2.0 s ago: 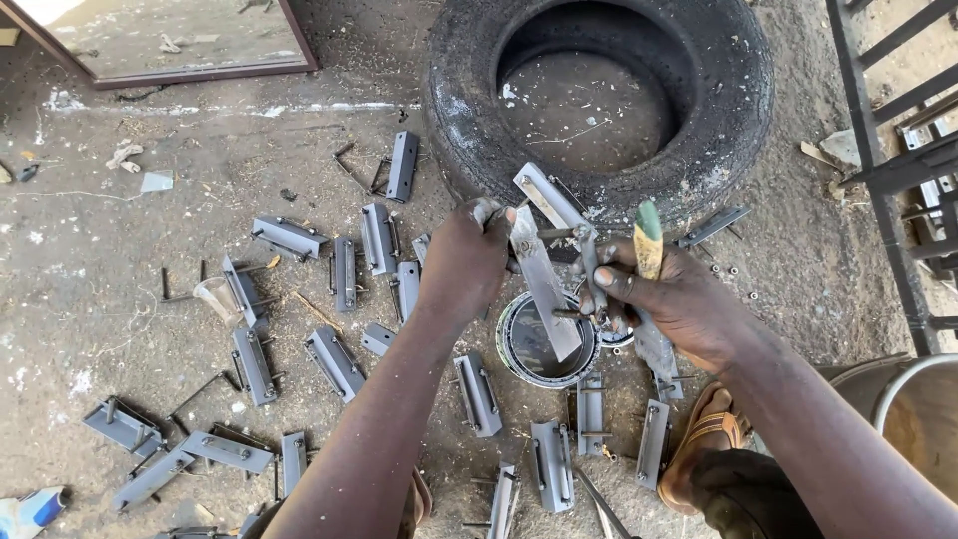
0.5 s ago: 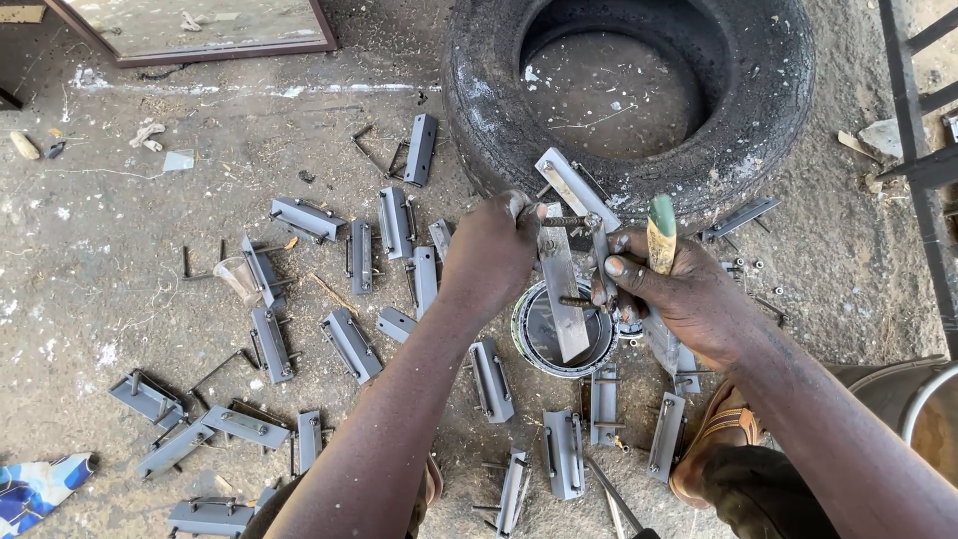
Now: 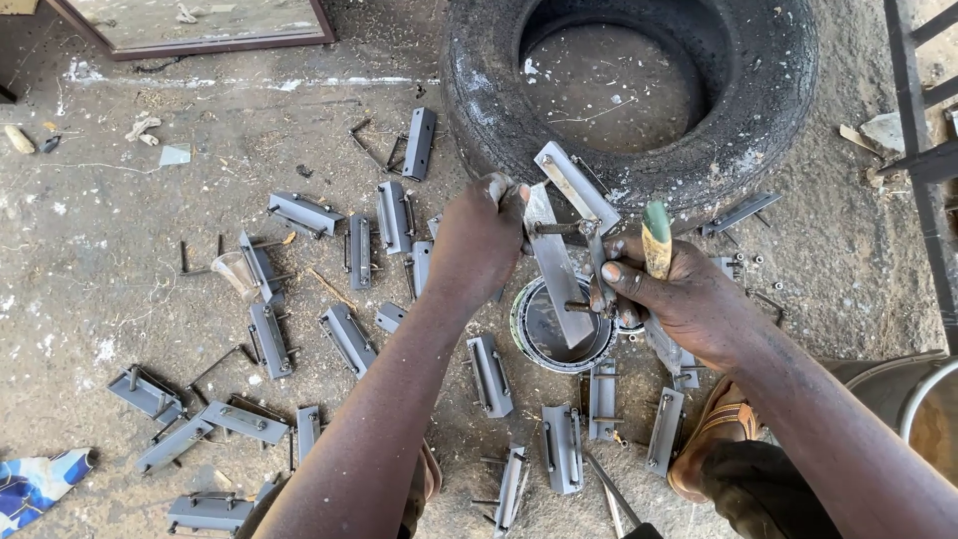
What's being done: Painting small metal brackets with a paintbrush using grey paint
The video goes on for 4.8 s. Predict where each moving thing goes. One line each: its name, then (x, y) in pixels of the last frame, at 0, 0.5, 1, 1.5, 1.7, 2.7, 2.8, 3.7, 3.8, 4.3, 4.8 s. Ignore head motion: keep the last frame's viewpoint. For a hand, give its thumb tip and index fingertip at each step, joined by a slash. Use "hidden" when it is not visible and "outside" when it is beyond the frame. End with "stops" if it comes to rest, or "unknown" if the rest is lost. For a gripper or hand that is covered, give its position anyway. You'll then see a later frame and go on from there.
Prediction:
paintbrush with green-tipped wooden handle: (659, 273) (651, 275) (648, 282) (653, 278) (647, 281) (634, 276) (631, 276) (639, 274) (639, 274) (612, 296) (539, 385)
grey metal angle bracket with two holes: (557, 269) (562, 270) (566, 277) (571, 276) (571, 276) (563, 280) (563, 281) (569, 267) (568, 266) (490, 225) (444, 191)
square metal U-bolt: (594, 266) (596, 272) (588, 284) (595, 284) (594, 285) (594, 288) (591, 288) (597, 276) (596, 275) (599, 336) hidden
left hand: (521, 198)/(526, 221) (528, 206)/(528, 225) (529, 222)/(532, 231) (540, 229)/(540, 230) (539, 233)/(539, 231) (542, 234)/(538, 239) (540, 233)/(536, 238) (542, 224)/(534, 217) (540, 228)/(532, 220) (461, 170)/(459, 170) (399, 135)/(384, 170)
right hand: (608, 266)/(593, 269) (604, 263)/(593, 282) (597, 274)/(580, 289) (607, 262)/(596, 281) (601, 266)/(592, 283) (591, 265)/(592, 301) (589, 264)/(591, 299) (594, 256)/(591, 281) (597, 256)/(594, 281) (581, 313)/(584, 331) (532, 411)/(537, 412)

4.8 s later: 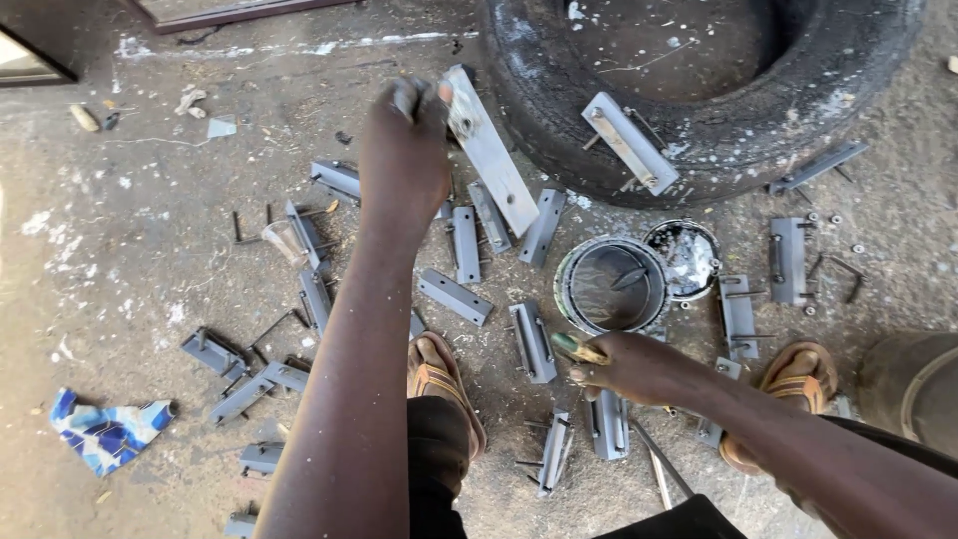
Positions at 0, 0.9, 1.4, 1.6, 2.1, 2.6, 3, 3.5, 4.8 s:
paintbrush with green-tipped wooden handle: (587, 353) (788, 292) (839, 294) (847, 304) (788, 189) (736, 209) (746, 199) (755, 184) (769, 187)
grey metal angle bracket with two holes: (489, 151) (417, 141) (477, 159) (490, 167) (597, 268) (634, 297) (648, 289) (649, 258) (571, 217)
left hand: (441, 91)/(427, 130) (330, 79)/(335, 102) (425, 82)/(415, 123) (435, 98)/(437, 127) (597, 193)/(595, 218) (663, 231)/(636, 260) (667, 222)/(660, 243) (652, 219)/(662, 219) (558, 193)/(562, 194)
right hand: (580, 379)/(584, 380) (799, 324)/(806, 304) (837, 326)/(852, 310) (859, 331)/(875, 324) (729, 209)/(705, 191) (679, 238)/(671, 226) (670, 217)/(721, 244) (695, 195)/(708, 225) (771, 143)/(703, 194)

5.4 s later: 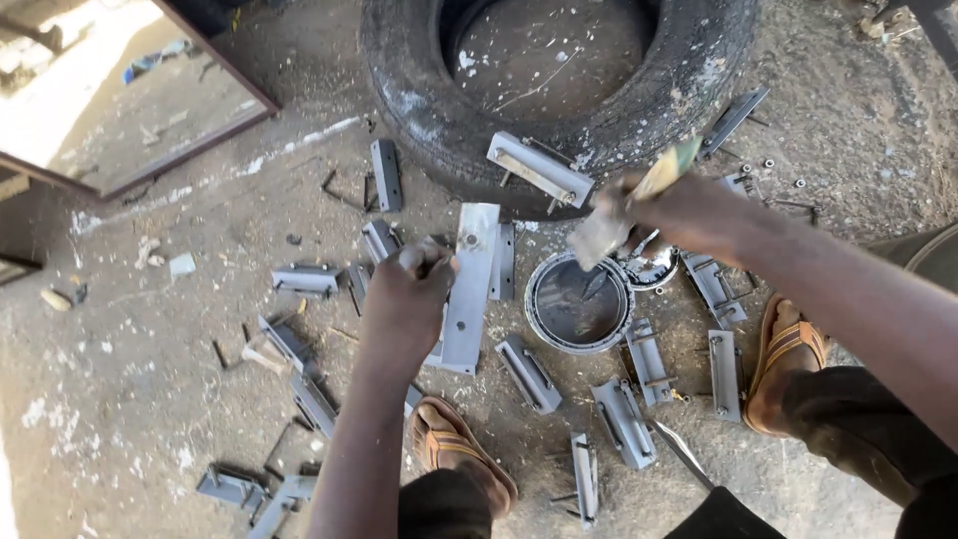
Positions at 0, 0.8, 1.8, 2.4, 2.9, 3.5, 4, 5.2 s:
paintbrush with green-tipped wooden handle: (632, 202) (572, 284) (632, 289) (663, 175) (643, 179) (659, 159) (675, 162) (729, 129)
grey metal angle bracket with two holes: (470, 287) (462, 255) (498, 258) (542, 292) (537, 298) (529, 290) (544, 287) (586, 267)
left hand: (447, 270)/(454, 269) (435, 249)/(445, 260) (472, 243)/(489, 248) (532, 264)/(542, 262) (538, 252)/(540, 255) (514, 262)/(496, 272) (525, 264)/(528, 258) (568, 295)/(567, 277)
right hand: (606, 212)/(597, 197) (562, 296)/(570, 290) (619, 297)/(627, 295) (677, 167)/(653, 154) (646, 184)/(621, 170) (663, 157)/(645, 150) (669, 165)/(648, 157) (724, 149)/(707, 154)

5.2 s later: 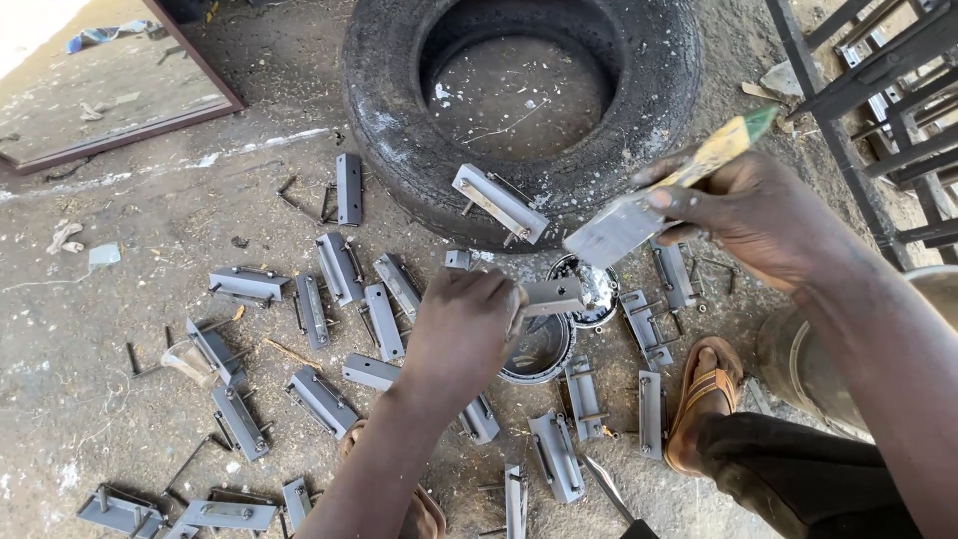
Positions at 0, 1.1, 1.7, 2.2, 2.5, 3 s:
paintbrush with green-tipped wooden handle: (666, 190) (647, 247) (669, 197) (954, 151) (929, 190) outside
grey metal angle bracket with two holes: (536, 298) (567, 321) (537, 292) (568, 319) (678, 280) (764, 228)
left hand: (516, 323)/(518, 306) (538, 322)/(535, 316) (508, 302)/(514, 289) (558, 302)/(562, 299) (674, 261)/(665, 262) (738, 244)/(733, 248)
right hand: (661, 207)/(647, 209) (638, 243)/(628, 248) (680, 188)/(659, 187) outside/(954, 142) (936, 178)/(930, 197) outside

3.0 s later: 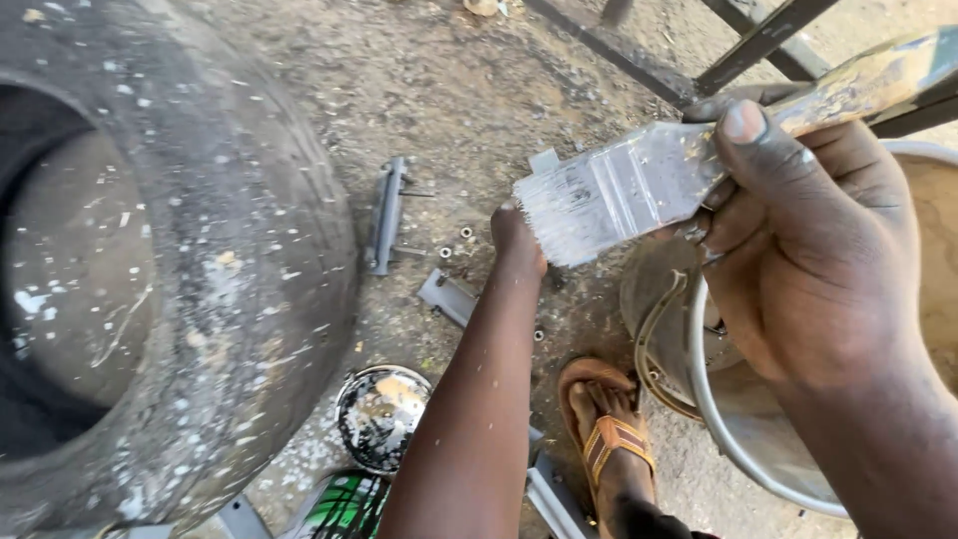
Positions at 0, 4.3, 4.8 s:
paintbrush with green-tipped wooden handle: (718, 150) (176, 461) (176, 461)
grey metal angle bracket with two holes: (545, 168) (595, 303) (595, 303)
right hand: (739, 116)/(753, 180) outside unknown

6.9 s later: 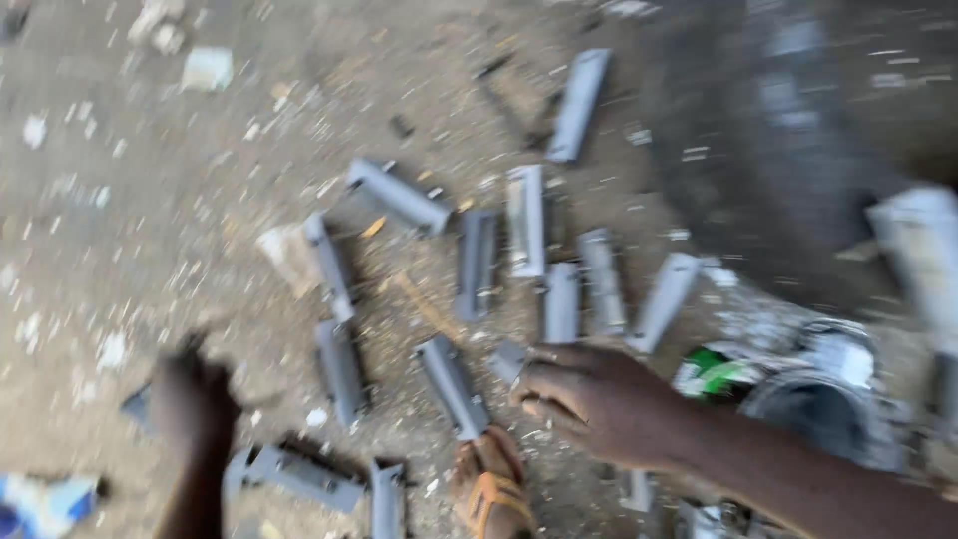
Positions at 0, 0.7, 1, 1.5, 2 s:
square metal U-bolt: (198, 344) hidden hidden outside outside

